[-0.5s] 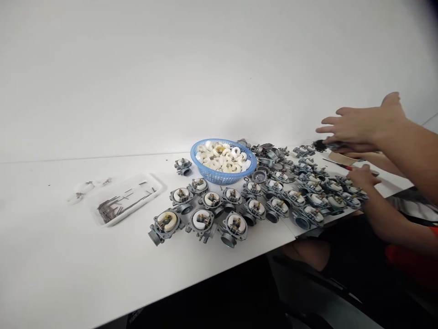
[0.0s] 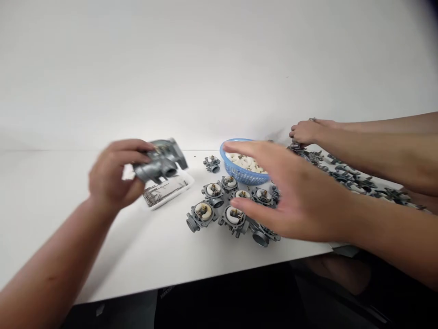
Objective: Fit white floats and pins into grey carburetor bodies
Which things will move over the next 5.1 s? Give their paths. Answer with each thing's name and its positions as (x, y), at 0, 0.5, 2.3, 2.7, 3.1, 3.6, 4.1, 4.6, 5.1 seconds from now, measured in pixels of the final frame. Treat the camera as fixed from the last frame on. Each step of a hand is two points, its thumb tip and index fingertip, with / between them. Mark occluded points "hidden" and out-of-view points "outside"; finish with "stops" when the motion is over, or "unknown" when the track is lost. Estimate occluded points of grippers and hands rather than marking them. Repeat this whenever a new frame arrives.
grey carburetor body: (160, 162) (171, 190) hidden (143, 233) (151, 228) stops
white plastic float: hidden hidden hidden hidden hidden (242, 146) (187, 228) (159, 230) (135, 210)
left hand: (140, 161)/(136, 159) (174, 196)/(152, 192) unknown
right hand: (237, 205)/(223, 151) (171, 209)/(168, 186) (233, 156)/(237, 159) (241, 165)/(240, 159) (244, 167)/(236, 163) (245, 145)/(244, 152) (179, 218)/(188, 234) (148, 221)/(158, 236) (127, 226)/(126, 208)

